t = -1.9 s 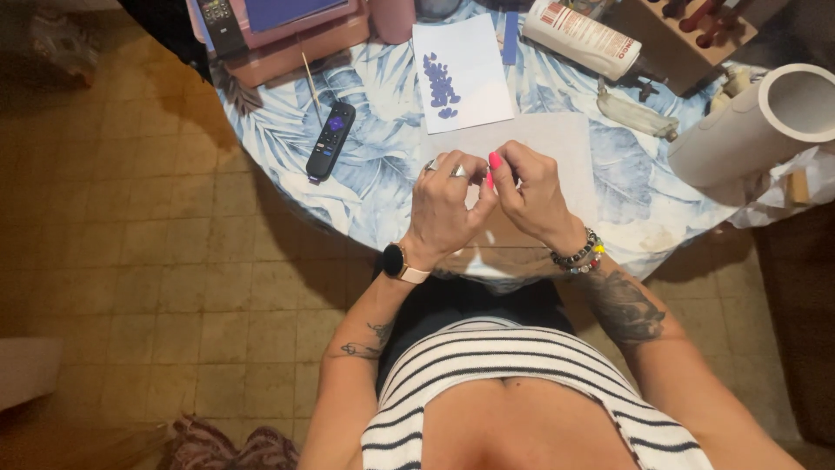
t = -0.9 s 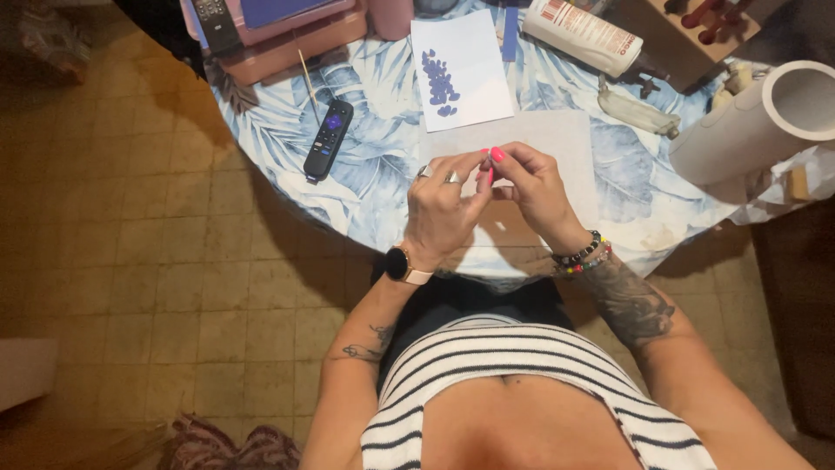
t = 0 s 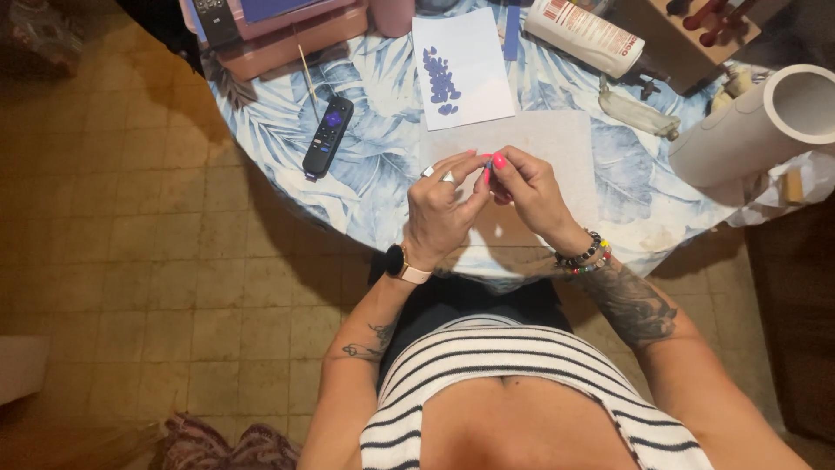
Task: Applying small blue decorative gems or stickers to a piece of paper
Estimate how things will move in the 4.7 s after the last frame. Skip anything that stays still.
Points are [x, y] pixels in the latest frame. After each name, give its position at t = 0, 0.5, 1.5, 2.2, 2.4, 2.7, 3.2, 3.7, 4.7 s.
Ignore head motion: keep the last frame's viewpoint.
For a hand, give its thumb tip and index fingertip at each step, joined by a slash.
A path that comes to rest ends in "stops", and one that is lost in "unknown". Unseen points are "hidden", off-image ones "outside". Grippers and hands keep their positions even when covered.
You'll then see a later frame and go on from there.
left hand: [486, 176]/[489, 161] [486, 227]/[480, 202] [482, 270]/[477, 229] [481, 182]/[494, 154] [479, 178]/[484, 163] [476, 174]/[480, 161] [484, 221]/[478, 182] [488, 275]/[478, 225] [488, 277]/[481, 222]
right hand: [495, 159]/[486, 179] [484, 176]/[493, 175] [462, 193]/[471, 190] [498, 155]/[504, 178] [492, 154]/[494, 176] [484, 158]/[482, 186] [491, 173]/[496, 189] [451, 164]/[452, 160] [491, 214]/[501, 211]

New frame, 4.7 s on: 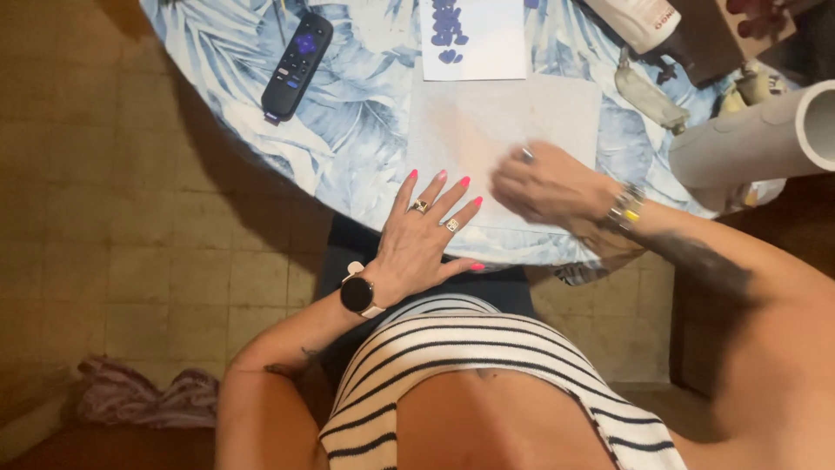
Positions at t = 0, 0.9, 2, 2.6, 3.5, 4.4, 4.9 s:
left hand: [478, 266]/[479, 203] [502, 176]/[515, 156] [467, 226]/[462, 190] [470, 224]/[468, 192] [506, 182]/[514, 169] [503, 185]/[512, 173] [500, 188]/[506, 175]
right hand: [493, 196]/[503, 193] [514, 158]/[502, 176] [424, 109]/[450, 122] [555, 208]/[563, 205] [521, 163]/[516, 185] [512, 168]/[508, 192] [508, 172]/[505, 194]

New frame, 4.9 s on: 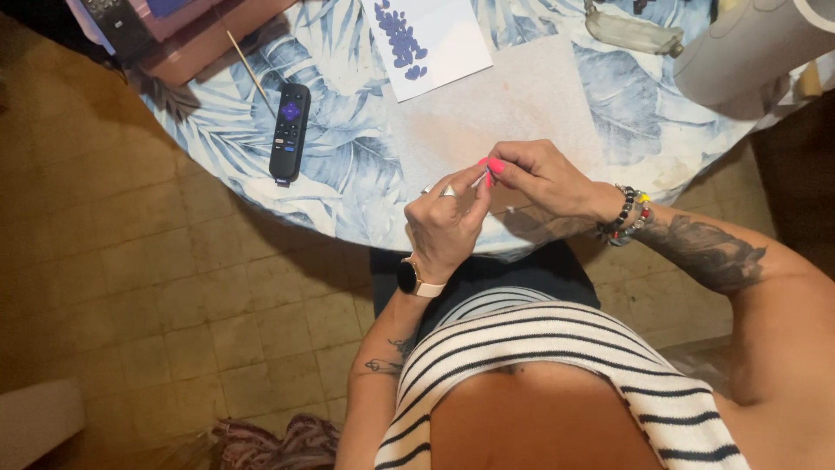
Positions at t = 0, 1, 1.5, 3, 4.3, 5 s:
left hand: [485, 181]/[485, 168] [486, 227]/[469, 190] [490, 185]/[495, 160] [479, 227]/[461, 192] [476, 236]/[460, 196] [484, 188]/[481, 149]
right hand: [489, 164]/[495, 185] [564, 194]/[560, 182] [500, 172]/[492, 184] [423, 142]/[444, 141] [398, 137]/[410, 135] [497, 160]/[491, 175]

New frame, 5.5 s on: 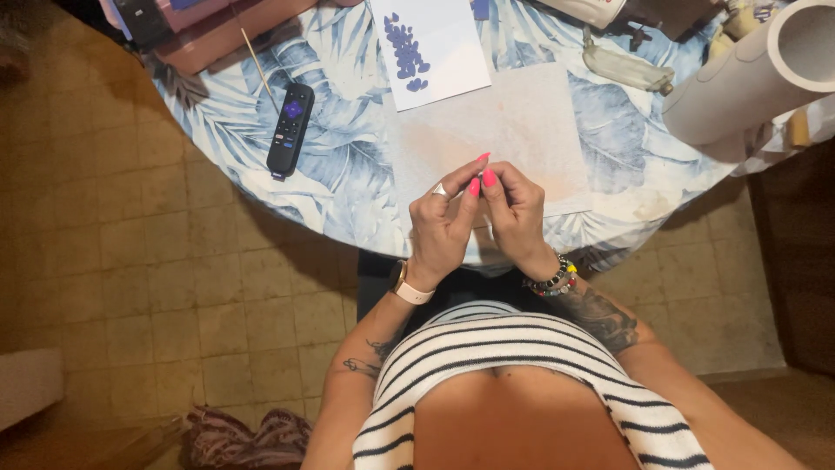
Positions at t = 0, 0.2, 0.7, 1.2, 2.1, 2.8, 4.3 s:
left hand: [477, 185]/[484, 160] [477, 186]/[484, 164] [472, 188]/[478, 168] [472, 190]/[479, 169] [455, 246]/[441, 207] [446, 225]/[435, 185] [416, 184]/[422, 157]
right hand: [485, 172]/[471, 183] [488, 172]/[472, 183] [487, 176]/[471, 194] [481, 176]/[467, 193] [468, 179]/[471, 175] [470, 185]/[472, 185] [450, 220]/[461, 211]

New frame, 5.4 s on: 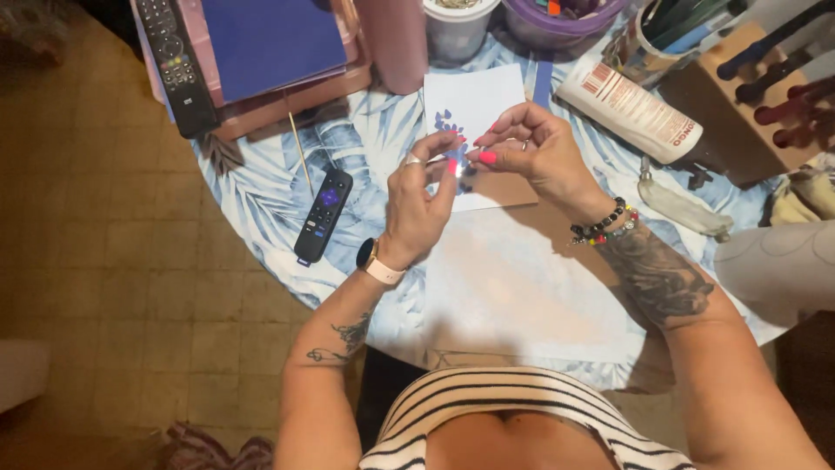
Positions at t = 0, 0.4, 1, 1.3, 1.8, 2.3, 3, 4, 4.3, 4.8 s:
small blue mosaic piece: [472, 155] [470, 170] [479, 181] [482, 182] [466, 174] stops
left hand: [452, 165]/[451, 135] [418, 157]/[422, 146] [422, 175]/[421, 174] [421, 173]/[413, 180] [425, 183]/[420, 188] stops
right hand: [481, 157]/[496, 127] [481, 173]/[476, 162] [482, 186]/[477, 173] [487, 193]/[496, 175] [472, 185]/[478, 177] [467, 185]/[470, 179] stops

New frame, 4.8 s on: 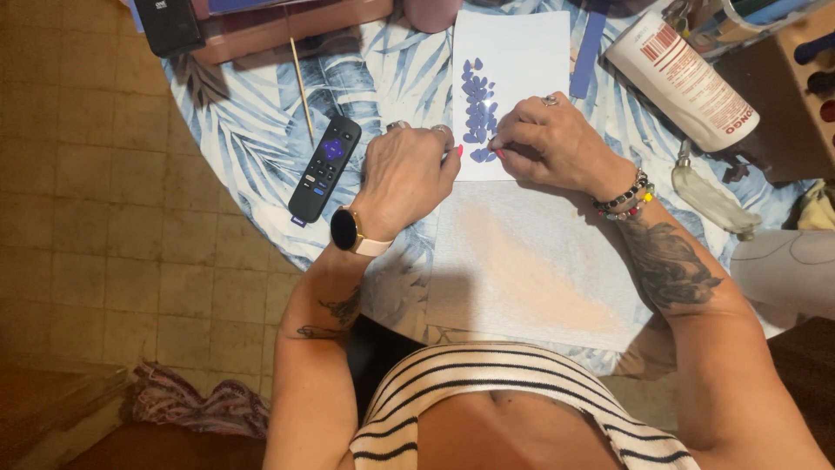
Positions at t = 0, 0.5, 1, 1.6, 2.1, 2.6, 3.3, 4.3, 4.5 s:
left hand: [450, 154]/[444, 154] [449, 154]/[443, 154] [450, 154]/[442, 156] [454, 174]/[468, 171] [458, 173]/[469, 166] [457, 174]/[461, 169] [456, 175]/[464, 168] [460, 178]/[475, 166] [461, 179]/[476, 165]
right hand: [496, 155]/[499, 147] [501, 155]/[506, 147] [498, 155]/[504, 148] [508, 155]/[506, 148] [500, 163]/[501, 147] [477, 164]/[492, 144] [487, 161]/[503, 143] [496, 162]/[503, 151] [495, 163]/[502, 150]

